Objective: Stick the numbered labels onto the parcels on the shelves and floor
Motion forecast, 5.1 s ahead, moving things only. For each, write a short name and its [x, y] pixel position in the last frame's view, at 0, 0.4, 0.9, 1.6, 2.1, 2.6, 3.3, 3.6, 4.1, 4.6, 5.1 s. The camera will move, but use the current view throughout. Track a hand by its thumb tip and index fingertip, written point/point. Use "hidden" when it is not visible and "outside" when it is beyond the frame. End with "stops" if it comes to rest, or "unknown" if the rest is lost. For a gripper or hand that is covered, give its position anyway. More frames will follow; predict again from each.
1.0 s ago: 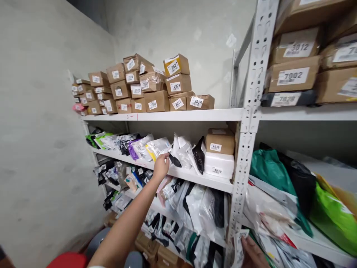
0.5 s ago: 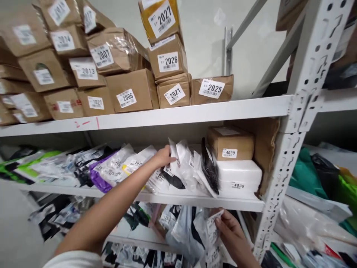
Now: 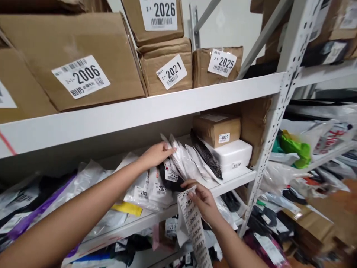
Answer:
strip of numbered labels: [194, 227] [175, 210] [185, 182] [189, 183] [187, 197] [193, 213] [183, 191] [184, 191] [193, 198] [206, 199] [199, 196]
white mailer bag 2025: [168, 153] [165, 153] [170, 151] [175, 149] [171, 152] [175, 165] hidden hidden hidden hidden hidden
white mailer bag 2026: [177, 155] [177, 155] [177, 155] [177, 155] [177, 155] [177, 155] [174, 150] [172, 149] [172, 150] [176, 143] [182, 140]
translucent mailer bag 2027: [187, 162] [187, 162] [187, 162] [187, 162] [187, 162] [187, 162] [187, 162] [187, 162] [187, 162] [187, 155] [187, 150]
left hand: [174, 151]/[169, 151] [165, 167]/[178, 166] [166, 164]/[177, 164] [176, 157]/[180, 165] [184, 168]/[177, 170] [180, 162]/[176, 143] unknown
right hand: [191, 191]/[187, 191] [172, 192]/[167, 189] [183, 175]/[185, 171] [188, 170]/[184, 172] [185, 169]/[186, 182] [192, 186]/[194, 197] [181, 157]/[181, 165] [179, 159]/[184, 169] [188, 182]/[186, 185] [202, 176]/[200, 177] [201, 169]/[199, 177]

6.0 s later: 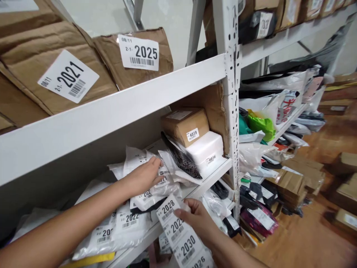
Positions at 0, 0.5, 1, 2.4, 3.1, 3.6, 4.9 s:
strip of numbered labels: [183, 238] [188, 211] [189, 221] [201, 212] [191, 218] [209, 218] [195, 179]
translucent mailer bag 2027: [161, 177] [160, 184] stops
thin white mailer bag 2029: [176, 168] [176, 168] [176, 168] [170, 160] [169, 160] [185, 173] hidden
black bubble mailer: [181, 158] [181, 158] [181, 158] [181, 158] [181, 158] [183, 159] [176, 152]
left hand: [164, 175]/[163, 171] [172, 175]/[175, 179] [180, 173]/[177, 173] [177, 174]/[184, 179] [179, 171]/[175, 172] [180, 166]/[181, 150] [184, 159]/[179, 165]
right hand: [176, 206]/[184, 213] [181, 187]/[178, 192] [184, 175]/[182, 185] [192, 192]/[189, 192] [184, 182]/[187, 188] [208, 210]/[215, 211] [191, 160]/[194, 171]

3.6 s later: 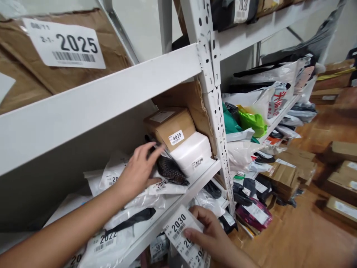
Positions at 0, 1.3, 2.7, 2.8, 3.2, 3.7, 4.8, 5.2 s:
strip of numbered labels: [187, 240] [174, 192] [186, 218] [186, 219] [184, 229] [184, 223] [181, 214] [192, 216]
black bubble mailer: [167, 165] [161, 155] [155, 160] [155, 159] [155, 159] [155, 158] [155, 159] [163, 167]
left hand: [159, 177]/[161, 158] [164, 168]/[158, 175] [162, 175]/[159, 181] [162, 176]/[159, 182] [165, 184]/[160, 182] [166, 181]/[162, 177] [165, 171]/[162, 173] [168, 173]/[163, 173]
right hand: [185, 231]/[195, 229] [171, 169]/[176, 181] [168, 180]/[167, 181] [168, 182]/[166, 179] [167, 186]/[166, 182] [166, 183]/[167, 181] [167, 186]/[171, 188] [192, 204]/[207, 214]

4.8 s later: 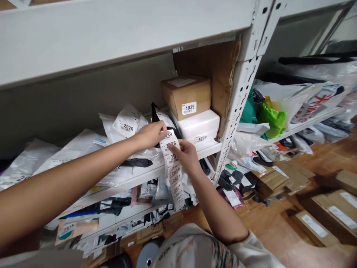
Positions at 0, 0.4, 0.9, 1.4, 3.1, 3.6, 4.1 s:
strip of numbered labels: [174, 167] [182, 173] [200, 209] [186, 224] [171, 194] stops
black bubble mailer: [162, 121] [168, 130] [173, 126] stops
left hand: [169, 132]/[166, 133] [171, 135]/[167, 134] [169, 200]/[166, 192] [177, 201]/[175, 190] unknown
right hand: [169, 142]/[171, 146] [185, 164]/[194, 175] [205, 206]/[204, 208] [179, 213]/[176, 212] [173, 195]/[175, 195] [172, 186]/[172, 185] [173, 185]/[173, 183]

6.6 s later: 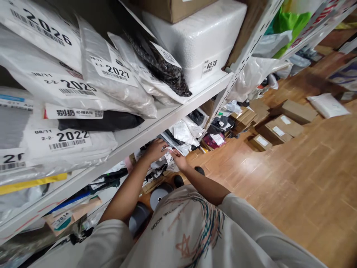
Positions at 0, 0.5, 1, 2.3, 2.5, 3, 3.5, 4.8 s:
strip of numbered labels: [169, 159] [169, 160] hidden [189, 170] [192, 162] [185, 155] [180, 153] [183, 146]
left hand: [169, 149]/[168, 148] [167, 146]/[166, 148] [167, 147]/[165, 147] [177, 149]/[176, 144] [177, 146]/[179, 139] [174, 140]/[175, 140] [173, 138]/[171, 137] [183, 135]/[182, 135]

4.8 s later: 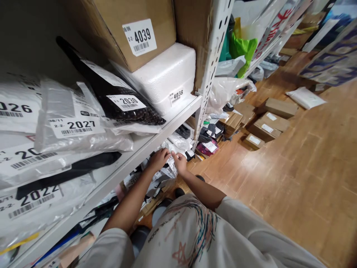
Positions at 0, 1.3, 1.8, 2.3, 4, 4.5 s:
strip of numbered labels: [171, 165] [191, 154] [190, 150] [200, 155] [204, 152] [201, 142]
left hand: [170, 154]/[169, 154] [182, 146]/[186, 147] [186, 140]/[184, 141] [186, 140]/[183, 136] [187, 128]/[192, 125] [184, 135]/[186, 132]
right hand: [173, 153]/[177, 160] [195, 149]/[192, 150] [191, 143]/[192, 148] [199, 149]/[202, 154] [206, 144]/[210, 151] [201, 139]/[204, 143]

